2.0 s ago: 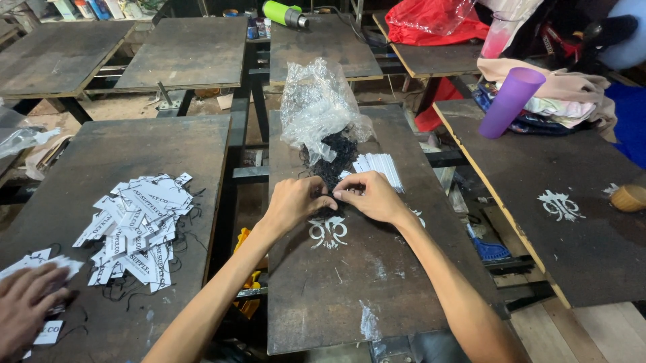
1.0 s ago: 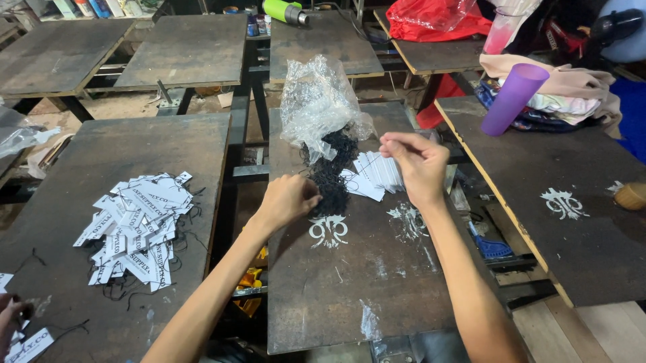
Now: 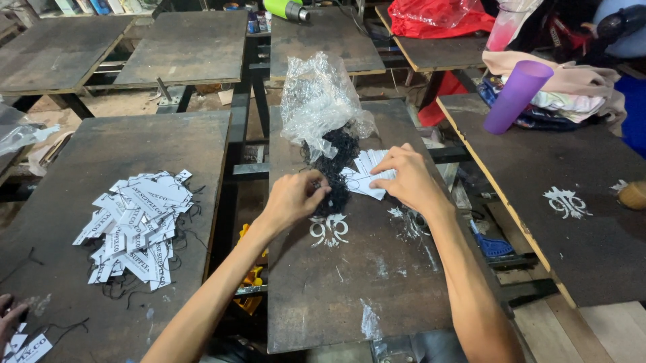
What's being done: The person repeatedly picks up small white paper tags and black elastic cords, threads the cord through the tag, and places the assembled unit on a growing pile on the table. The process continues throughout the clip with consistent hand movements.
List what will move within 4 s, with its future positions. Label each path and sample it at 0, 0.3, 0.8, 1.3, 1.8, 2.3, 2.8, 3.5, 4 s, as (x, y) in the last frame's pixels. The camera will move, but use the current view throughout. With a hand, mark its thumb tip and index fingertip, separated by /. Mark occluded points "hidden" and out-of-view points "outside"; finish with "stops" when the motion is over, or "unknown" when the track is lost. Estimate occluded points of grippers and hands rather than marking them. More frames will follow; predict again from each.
black elastic cord: (358, 177) (363, 176) (343, 176) (344, 180) (349, 175) (342, 180) (347, 169) (340, 191) (344, 197)
left hand: (326, 193)/(326, 189) (318, 186)/(314, 184) (329, 185)/(335, 173) (337, 190)/(339, 184) (331, 192)/(330, 186) (344, 191)/(342, 169) (323, 169)/(326, 165) (340, 194)/(347, 181) (343, 197)/(350, 191)
right hand: (375, 186)/(374, 176) (380, 172)/(381, 172) (351, 167)/(352, 165) (355, 158)/(357, 161) (374, 145)/(374, 150) (343, 178)/(342, 176) (372, 154)/(372, 148) (338, 190)/(346, 181) (337, 200)/(337, 186)

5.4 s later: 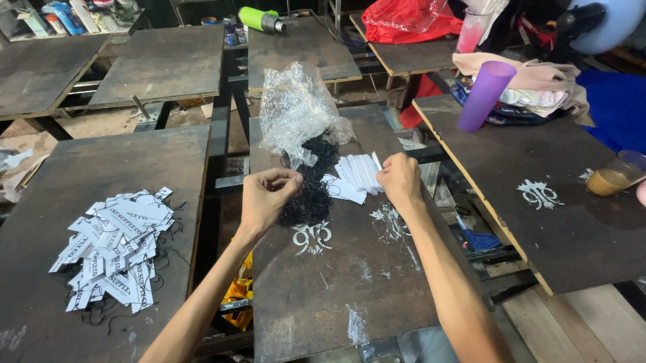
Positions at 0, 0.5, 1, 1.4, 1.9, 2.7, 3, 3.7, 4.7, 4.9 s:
white printed paper tag: (376, 162) (373, 153) (320, 166) (313, 177) (312, 179) (318, 184) (323, 190) (318, 181) (293, 156) (290, 155)
black elastic cord: (302, 182) (301, 182) (299, 178) (297, 174) (299, 173) (300, 175) (309, 180) (296, 175) (268, 157) (265, 155)
left hand: (302, 180)/(304, 174) (301, 179)/(303, 175) (300, 177)/(302, 174) (300, 174)/(302, 171) (299, 172)/(302, 168) (301, 175)/(299, 171) (309, 183)/(308, 176) (300, 174)/(303, 172) (267, 158)/(268, 152) (263, 157)/(266, 152)
right hand: (382, 174)/(384, 170) (380, 161)/(379, 156) (332, 174)/(326, 166) (323, 181)/(317, 176) (321, 182)/(314, 181) (314, 190)/(313, 185) (321, 181)/(315, 177) (337, 168)/(337, 171) (364, 149)/(366, 151) (366, 150)/(367, 151)

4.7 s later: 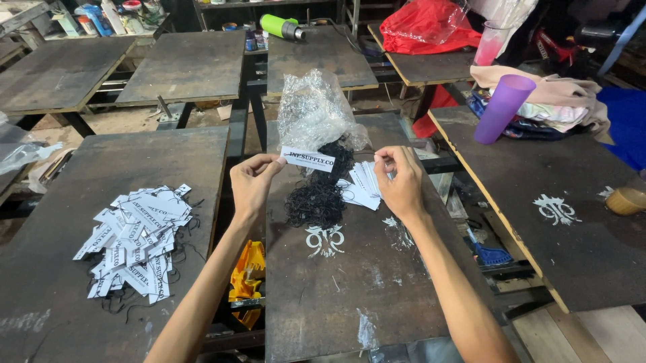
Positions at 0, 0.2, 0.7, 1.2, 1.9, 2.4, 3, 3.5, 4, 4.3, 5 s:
white printed paper tag: (308, 159) (305, 158) (293, 151) (212, 144) hidden hidden hidden hidden hidden hidden hidden
black elastic cord: (284, 159) (281, 157) (268, 151) (184, 139) hidden hidden hidden hidden hidden hidden hidden
left hand: (283, 160)/(284, 155) (279, 159)/(282, 154) (268, 152)/(271, 149) (186, 138)/(189, 137) (113, 186)/(99, 205) (128, 178)/(126, 181) (250, 169)/(247, 167) (304, 197)/(302, 197) (319, 204)/(320, 193) (315, 200)/(320, 191) (318, 198)/(321, 192)
right hand: (378, 156)/(379, 158) (379, 157)/(380, 158) (362, 168)/(362, 166) (363, 167)/(363, 164) (365, 169)/(362, 162) (365, 171)/(362, 166) (328, 197)/(326, 195) (323, 215)/(323, 209) (329, 197)/(325, 193) (327, 194)/(327, 181) (331, 194)/(329, 187)

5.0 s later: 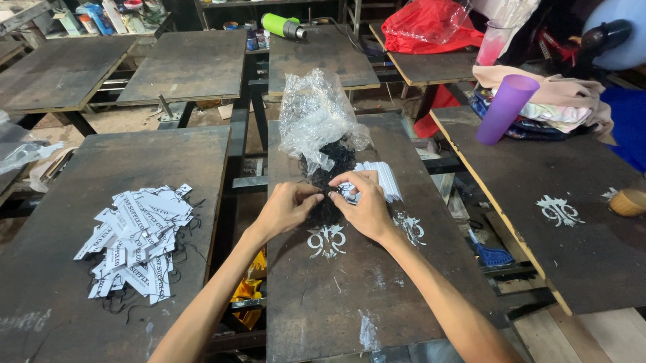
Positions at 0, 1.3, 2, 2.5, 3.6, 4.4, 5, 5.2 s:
black elastic cord: (326, 194) (327, 191) (328, 196) (341, 193) (348, 188) (334, 191) (328, 197) (328, 192)
left hand: (320, 199)/(323, 192) (308, 201)/(314, 193) (329, 204)/(333, 191) (330, 214)/(332, 209) (336, 214)/(339, 203) (320, 199)/(320, 193) (318, 195)/(320, 194) (316, 194)/(318, 196)
right hand: (334, 195)/(331, 187) (336, 195)/(338, 189) (327, 194)/(329, 188) (350, 170)/(349, 170) (393, 155)/(390, 153) (344, 193)/(344, 186) (338, 200)/(334, 199) (341, 192)/(338, 189)

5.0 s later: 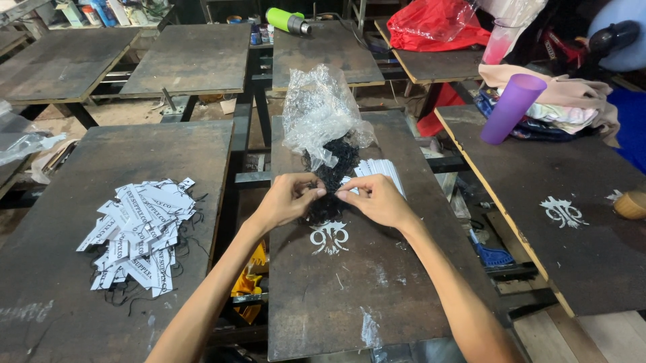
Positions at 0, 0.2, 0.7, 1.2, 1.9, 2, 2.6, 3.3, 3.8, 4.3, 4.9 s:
black elastic cord: (331, 193) (331, 187) (337, 186) stops
left hand: (321, 191)/(323, 190) (319, 190)/(320, 192) (331, 196)/(333, 192) (326, 193)/(325, 187) (333, 195)/(331, 189) (333, 195)/(333, 185) (328, 187)/(330, 185) (335, 194)/(339, 180) (332, 197)/(318, 163) (336, 205)/(343, 183) (339, 198)/(342, 191)
right hand: (341, 196)/(337, 194) (344, 188)/(341, 185) (345, 179)/(342, 177) (350, 176)/(350, 177) (350, 174)/(349, 176) (346, 178)/(346, 179) (354, 173)/(354, 174) (349, 171)/(347, 173) (350, 175)/(355, 172) (351, 172)/(352, 169) (348, 177)/(343, 174)

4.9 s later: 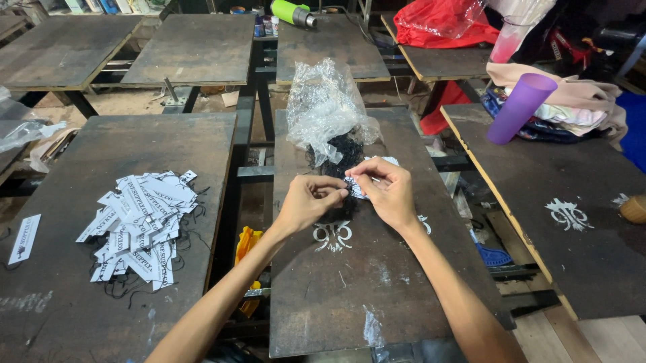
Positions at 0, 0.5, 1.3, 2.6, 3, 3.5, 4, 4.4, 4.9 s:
black elastic cord: (347, 184) (340, 183) (337, 184) (339, 172) (339, 181) (344, 187) (351, 185) (326, 164) (325, 174)
left hand: (344, 195)/(348, 189) (334, 186)/(335, 181) (329, 179)/(330, 178) (318, 173)/(315, 174) (333, 177)/(339, 174) (358, 213)/(355, 198) (348, 186)/(348, 183) (323, 163)/(324, 153) (324, 169)/(322, 163)
right hand: (355, 175)/(350, 171) (353, 182)/(350, 177) (345, 189)/(342, 187) (358, 169)/(353, 167) (349, 181)/(344, 182) (352, 170)/(346, 170) (360, 166)/(357, 166) (368, 181)/(363, 179) (397, 180)/(399, 177)

